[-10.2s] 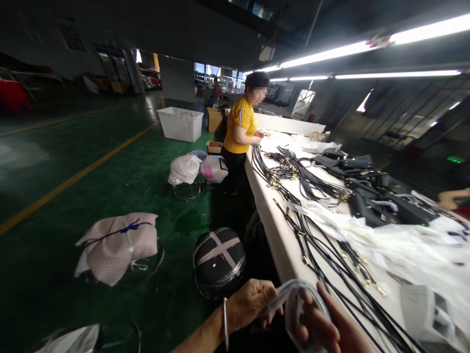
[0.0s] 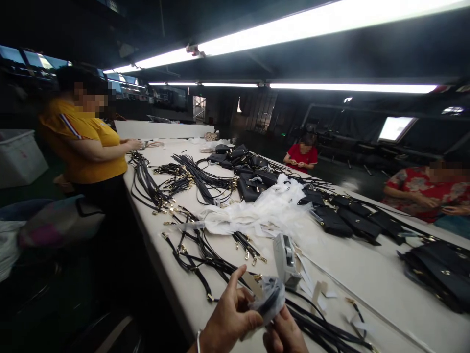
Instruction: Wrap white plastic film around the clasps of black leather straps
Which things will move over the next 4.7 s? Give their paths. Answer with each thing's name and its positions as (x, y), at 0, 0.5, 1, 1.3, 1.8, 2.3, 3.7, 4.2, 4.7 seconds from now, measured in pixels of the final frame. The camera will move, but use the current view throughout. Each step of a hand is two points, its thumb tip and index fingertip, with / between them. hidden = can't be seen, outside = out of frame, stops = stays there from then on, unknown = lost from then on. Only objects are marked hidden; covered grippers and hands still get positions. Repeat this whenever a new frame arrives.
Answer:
black strap in white film sleeve: (269, 298) (259, 304) (261, 319) (264, 323) (262, 323) (261, 329) (282, 319) (264, 284) (270, 269)
small paper band: (253, 284) (242, 298) (252, 308) (254, 304) (263, 308) (263, 318) (273, 306) (258, 277) (262, 263)
left hand: (265, 322)/(243, 268) (253, 323)/(257, 314) (263, 338)/(260, 342) (268, 342)/(247, 340) (260, 332)/(262, 325) (262, 344)/(264, 330) (274, 311)/(270, 302) (260, 274)/(254, 279) (264, 262)/(260, 264)

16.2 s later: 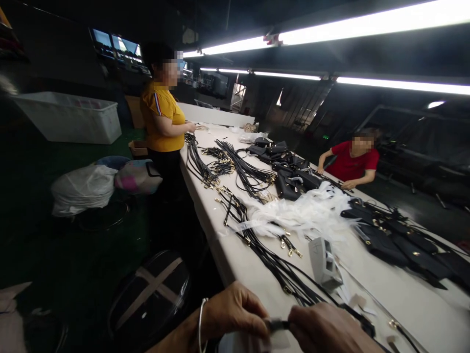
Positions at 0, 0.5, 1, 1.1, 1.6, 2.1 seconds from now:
black leather strap: (279, 325) (275, 310) (274, 307) (275, 309) (268, 303) (268, 298)
white plastic film sleeve: (253, 340) (249, 315) (224, 278) (219, 270) (250, 307) (259, 297)
left hand: (270, 339)/(273, 329) (253, 315)/(254, 307) (262, 307)/(265, 301) (261, 309)/(264, 299) (267, 295)/(265, 302) (265, 292)/(263, 298)

